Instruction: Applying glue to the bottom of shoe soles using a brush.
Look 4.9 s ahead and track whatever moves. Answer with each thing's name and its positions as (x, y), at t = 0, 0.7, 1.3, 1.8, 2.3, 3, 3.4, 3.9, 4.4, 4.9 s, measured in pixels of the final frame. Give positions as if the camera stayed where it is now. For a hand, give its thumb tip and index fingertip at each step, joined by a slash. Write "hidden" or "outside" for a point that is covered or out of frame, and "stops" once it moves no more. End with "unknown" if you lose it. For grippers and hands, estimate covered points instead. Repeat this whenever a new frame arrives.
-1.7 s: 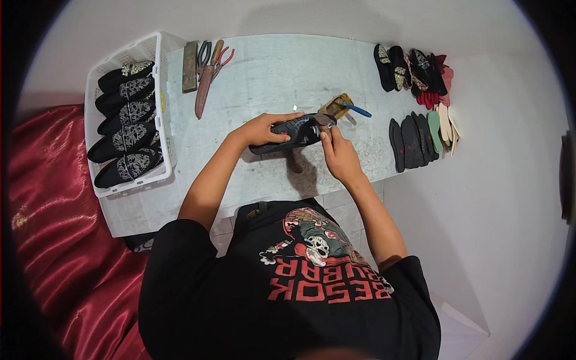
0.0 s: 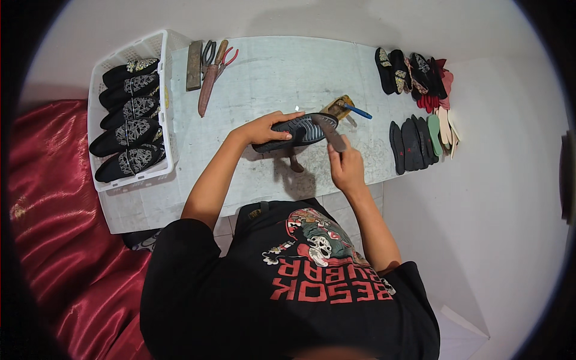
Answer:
hammer with wooden handle: (336, 142) (319, 134) (309, 134) (306, 136) (340, 185) (326, 158) (322, 161) (328, 167) stops
left hand: (292, 139)/(303, 113) (291, 138)/(302, 112) (290, 140)/(305, 114) (289, 141)/(304, 115) (289, 142)/(303, 116) (268, 152)/(270, 129) (256, 185)/(250, 165) (257, 163)/(247, 143) (262, 154)/(258, 133) (268, 151)/(271, 130)
right hand: (330, 146)/(334, 147) (318, 134)/(323, 141) (306, 141)/(315, 149) (303, 140)/(312, 147) (340, 188)/(334, 192) (324, 166)/(329, 161) (320, 170)/(326, 158) (341, 138)/(339, 120) (333, 133)/(321, 120) (346, 129)/(336, 115)

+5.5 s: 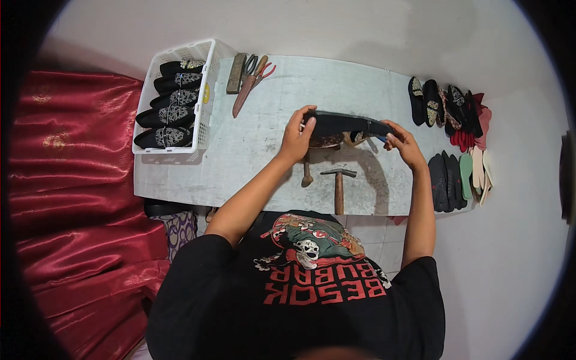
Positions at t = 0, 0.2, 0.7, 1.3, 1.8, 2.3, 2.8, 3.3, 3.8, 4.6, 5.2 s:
black loafer with gold embroidery and rubber sole: (347, 126) (346, 119) (299, 124) (214, 108) (170, 91) (175, 98) (169, 98) stops
left hand: (316, 121)/(317, 109) (301, 101)/(308, 107) (256, 118)/(260, 126) (186, 100)/(191, 111) (150, 83)/(154, 91) (157, 91)/(159, 93) (151, 98)/(149, 89) (150, 100)/(146, 90) (209, 159)/(217, 145) (291, 188)/(300, 181) (308, 191)/(318, 186)
right hand: (387, 136)/(382, 123) (386, 124)/(378, 118) (340, 112)/(336, 122) (253, 97)/(252, 106) (201, 81)/(201, 82) (209, 90)/(204, 92) (204, 95)/(201, 94) (201, 104)/(205, 89) (232, 161)/(229, 157) (314, 195)/(312, 192) (349, 184)/(346, 181)

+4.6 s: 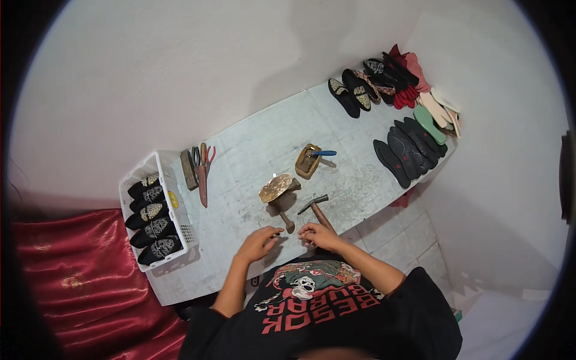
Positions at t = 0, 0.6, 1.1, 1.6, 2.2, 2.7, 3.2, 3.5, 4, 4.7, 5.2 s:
black loafer with gold embroidery and bare pale underside: (344, 97) (344, 97) (344, 97) (344, 97) (344, 96) (347, 115) (364, 116) (366, 116) (352, 115) (351, 131) (317, 157)
left hand: (276, 241)/(282, 231) (292, 235)/(298, 226) (296, 244)/(304, 238) (306, 212)/(308, 204) (342, 193)/(346, 186) (347, 190)/(349, 183) (359, 179)/(362, 168) (349, 144)/(346, 141) (343, 141)/(337, 133) (325, 147)/(315, 136) (284, 164)/(282, 158)
right hand: (301, 235)/(299, 233) (324, 209)/(321, 208) (318, 239)/(315, 239) (351, 188)/(348, 188) (353, 128)/(353, 112) (355, 141)/(358, 134) (361, 142)/(362, 138) (365, 150)/(358, 146) (351, 155)/(345, 154) (366, 114)/(348, 117) (342, 141)/(325, 146)

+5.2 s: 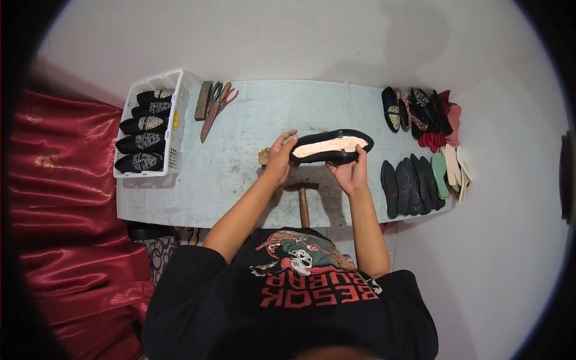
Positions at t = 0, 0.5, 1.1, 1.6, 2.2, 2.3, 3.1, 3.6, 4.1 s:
black loafer with gold embroidery and bare pale underside: (330, 147) (274, 151) (261, 155) stops
black rubber sole: (403, 188) (403, 188) (403, 188) (403, 188) (403, 188) (403, 188) (402, 185) (384, 185) (350, 177)
left hand: (296, 137)/(296, 131) (246, 140)/(250, 136) (230, 150)/(238, 148) (262, 179)/(263, 177) (267, 169)/(261, 167) (270, 177)/(265, 176) (365, 204)/(367, 202) (365, 185)/(367, 191) (346, 178)/(356, 185)
right hand: (358, 145)/(341, 141) (303, 150)/(296, 149) (276, 158)/(277, 156) (274, 197)/(284, 188) (301, 202)/(303, 197) (315, 205)/(316, 201) (391, 206)/(407, 201) (382, 202)/(379, 190) (343, 210)/(339, 211)

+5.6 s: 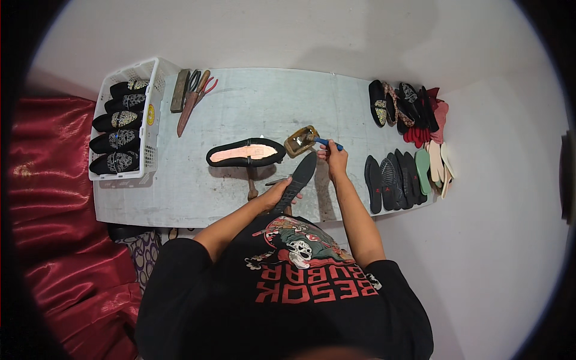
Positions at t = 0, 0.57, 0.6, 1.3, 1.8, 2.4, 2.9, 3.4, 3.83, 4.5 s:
black rubber sole: (296, 182) (313, 165) (314, 165) (315, 160) (316, 160) (317, 164) (316, 163) (317, 166) (314, 174) (319, 176)
blue-handled glue brush: (324, 141) (350, 134) (351, 135) (334, 153) (336, 154) (344, 138) (349, 139) (342, 150) (349, 139) (352, 154)
left hand: (290, 176)/(301, 185) (301, 155)/(320, 161) (302, 153)/(320, 159) (302, 151)/(323, 156) (305, 151)/(326, 157) (307, 154)/(328, 154) (306, 157)/(325, 153) (303, 157)/(325, 161) (300, 162)/(322, 169) (307, 160)/(328, 166)
right hand: (331, 139)/(325, 142) (353, 133)/(352, 129) (353, 134)/(353, 129) (333, 156)/(336, 146) (336, 156)/(338, 147) (342, 139)/(345, 134) (346, 138)/(351, 133) (339, 152)/(344, 145) (347, 139)/(352, 134) (348, 151)/(354, 146)

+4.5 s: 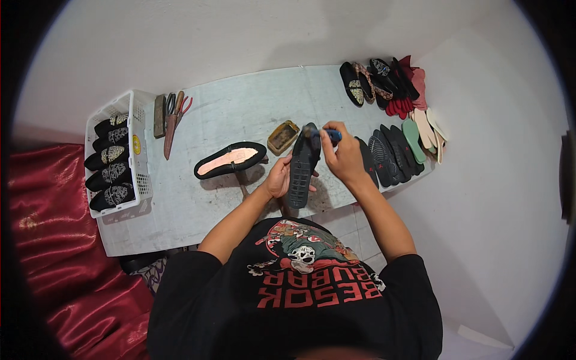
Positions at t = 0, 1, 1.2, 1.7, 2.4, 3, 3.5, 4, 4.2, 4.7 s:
black rubber sole: (303, 166) (301, 163) (300, 162) (294, 168) (278, 180) (294, 169) (291, 165) (292, 165) (295, 166) (297, 160)
blue-handled glue brush: (324, 134) (332, 135) (332, 145) (331, 135) (300, 133) (322, 128) (325, 134) (323, 144) (326, 143) (310, 153)
left hand: (290, 153)/(312, 155) (290, 152)/(312, 152) (288, 150)/(309, 151) (284, 159)/(304, 164) (271, 172)/(283, 170) (282, 158)/(302, 165) (277, 157)/(298, 162) (278, 157)/(298, 161) (283, 157)/(303, 162) (281, 150)/(304, 149)
right hand: (324, 134)/(328, 128) (333, 134)/(338, 130) (334, 143)/(337, 140) (333, 132)/(336, 131) (302, 127)/(303, 129) (329, 125)/(327, 124) (330, 131)/(331, 130) (325, 143)/(328, 141) (328, 142)/(331, 139) (311, 153)/(315, 149)

